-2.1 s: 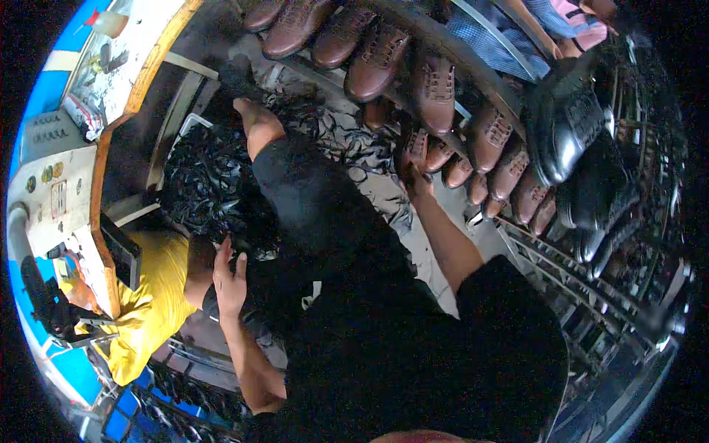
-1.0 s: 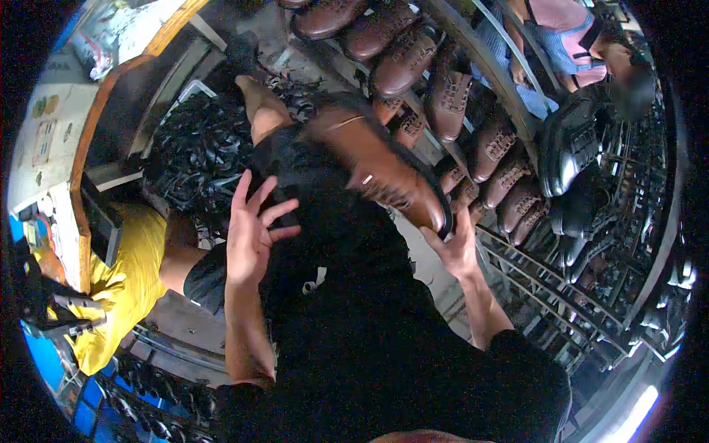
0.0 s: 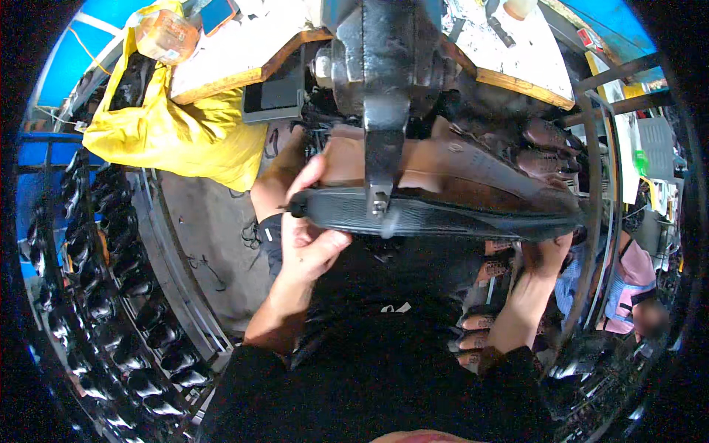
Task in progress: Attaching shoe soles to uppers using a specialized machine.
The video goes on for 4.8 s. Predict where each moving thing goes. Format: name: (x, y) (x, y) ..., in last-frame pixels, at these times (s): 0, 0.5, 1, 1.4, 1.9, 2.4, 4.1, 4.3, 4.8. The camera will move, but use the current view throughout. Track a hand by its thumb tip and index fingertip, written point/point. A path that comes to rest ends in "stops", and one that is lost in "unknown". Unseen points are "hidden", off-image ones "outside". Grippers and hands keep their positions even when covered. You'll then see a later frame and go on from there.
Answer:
brown leather lace-up shoe: (434, 188) (341, 169) (326, 168) (353, 182) (383, 201) (447, 182) (364, 199) (366, 201) (441, 192)
left hand: (341, 242)/(317, 167) (249, 215)/(216, 167) (248, 204)/(193, 171) (373, 229)/(374, 162) (373, 239)/(358, 181) (372, 228)/(352, 172) (372, 250)/(346, 151) (379, 253)/(337, 156) (369, 244)/(319, 156)
right hand: (540, 221)/(552, 189) (453, 183)/(473, 147) (396, 211)/(420, 147) (387, 227)/(404, 161) (389, 241)/(403, 175) (504, 216)/(528, 149) (391, 260)/(426, 161) (405, 250)/(415, 198) (542, 212)/(556, 180)

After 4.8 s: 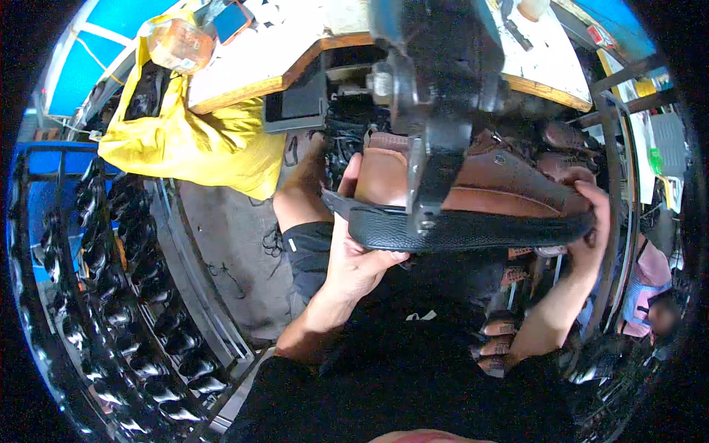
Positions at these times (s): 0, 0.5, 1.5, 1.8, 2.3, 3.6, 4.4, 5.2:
brown leather lace-up shoe: (471, 202) (485, 244) (478, 339) (498, 307) (487, 297) hidden hidden hidden
brown leather lace-up shoe: hidden hidden (519, 342) (519, 342) (505, 338) (488, 215) (380, 182) (391, 196)
left hand: (399, 255)/(344, 166) (386, 310)/(396, 249) (399, 230)/(404, 199) (407, 261)/(415, 239) (426, 272)/(434, 254) (438, 268)/(402, 174) (307, 244)/(262, 167) (418, 245)/(400, 148)
right hand: (566, 217)/(579, 184) (596, 218)/(566, 166) (466, 359)/(464, 355) (487, 306)/(488, 299) (469, 340)/(469, 335) (545, 239)/(552, 219) (516, 190)/(523, 155) (425, 235)/(449, 168)

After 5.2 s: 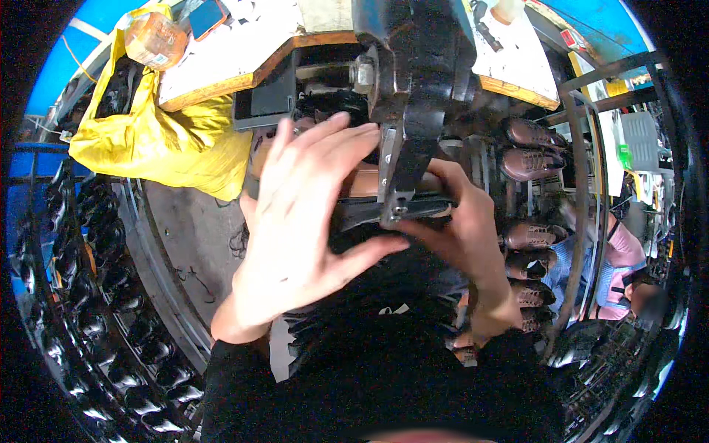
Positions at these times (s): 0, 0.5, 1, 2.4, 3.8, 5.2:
brown leather lace-up shoe: (360, 190) (377, 206) (441, 185) (372, 206) (402, 204) (455, 319)
left hand: (388, 238)/(369, 142) (386, 241)/(370, 179) (367, 237)/(338, 173) (362, 239)/(369, 146) (379, 258)/(348, 195) (385, 255)/(390, 235)
right hand: (394, 228)/(416, 162) (392, 249)/(419, 175) (472, 227)/(489, 166) (392, 246)/(403, 156) (429, 249)/(433, 204) (446, 330)/(444, 326)

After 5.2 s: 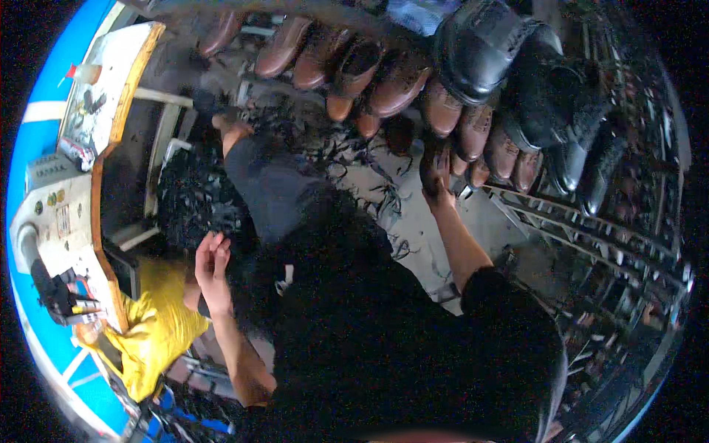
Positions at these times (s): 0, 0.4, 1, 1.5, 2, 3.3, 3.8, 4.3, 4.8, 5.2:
brown leather lace-up shoe: (435, 164) (429, 145) (429, 145) hidden hidden hidden hidden hidden hidden hidden
brown leather lace-up shoe: (459, 164) (460, 161) (445, 184) (209, 238) (162, 220) (114, 286) (104, 294) (130, 279) (138, 231) (120, 238)
left hand: (222, 246)/(215, 230) (231, 256)/(219, 238) (243, 234)/(235, 215) (167, 259)/(186, 225) (150, 290)/(130, 262) (148, 326)/(135, 314) (130, 287)/(100, 280) (143, 285)/(125, 273) (145, 279)/(126, 269) (139, 290)/(126, 274)
right hand: (444, 180)/(441, 178) (442, 152)/(436, 147) (444, 202)/(447, 196) (324, 188)/(281, 182) (233, 116)/(244, 97) (136, 237)/(111, 209) (130, 271)/(108, 251) (173, 260)/(139, 216) (194, 165)/(155, 150) (144, 135)/(101, 118)

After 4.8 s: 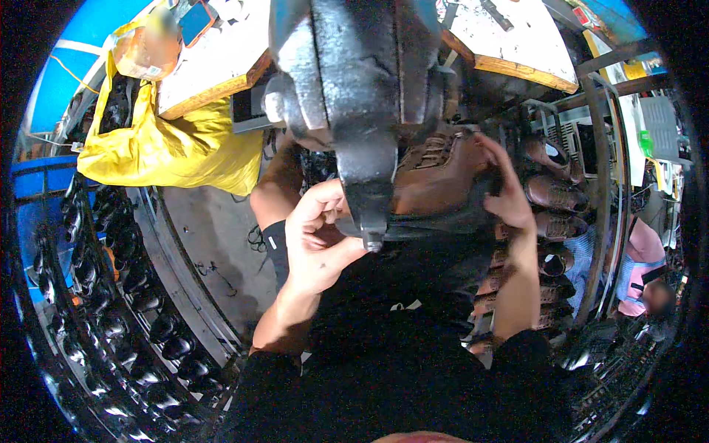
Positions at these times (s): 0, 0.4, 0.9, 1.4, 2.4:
brown leather lace-up shoe: (427, 188) (447, 191) (387, 195) (331, 196) (418, 202)
left hand: (380, 242)/(358, 184) (350, 236)/(329, 171) (280, 224)/(286, 189) (275, 256)/(208, 204) (392, 258)/(352, 188)
right hand: (479, 201)/(479, 138) (545, 189)/(565, 111) (541, 212)/(569, 138) (391, 258)/(424, 155) (486, 236)/(486, 194)

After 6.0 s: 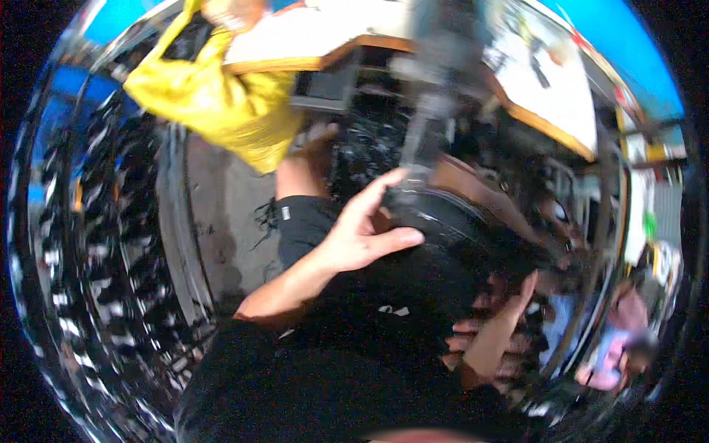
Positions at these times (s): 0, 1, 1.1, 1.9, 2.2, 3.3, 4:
brown leather lace-up shoe: (471, 221) (425, 181) (416, 180) (406, 191) (405, 197) (476, 206) (376, 183)
left hand: (418, 238)/(416, 171) (324, 209)/(311, 145) (315, 207)/(304, 143) (419, 227)/(435, 155) (406, 227)/(415, 178) (372, 206)/(373, 167) (270, 184)/(263, 154)
right hand: (512, 257)/(515, 241) (533, 231)/(557, 199) (522, 228)/(549, 196) (428, 227)/(469, 176) (409, 244)/(444, 176) (550, 249)/(580, 193) (437, 247)/(490, 171)

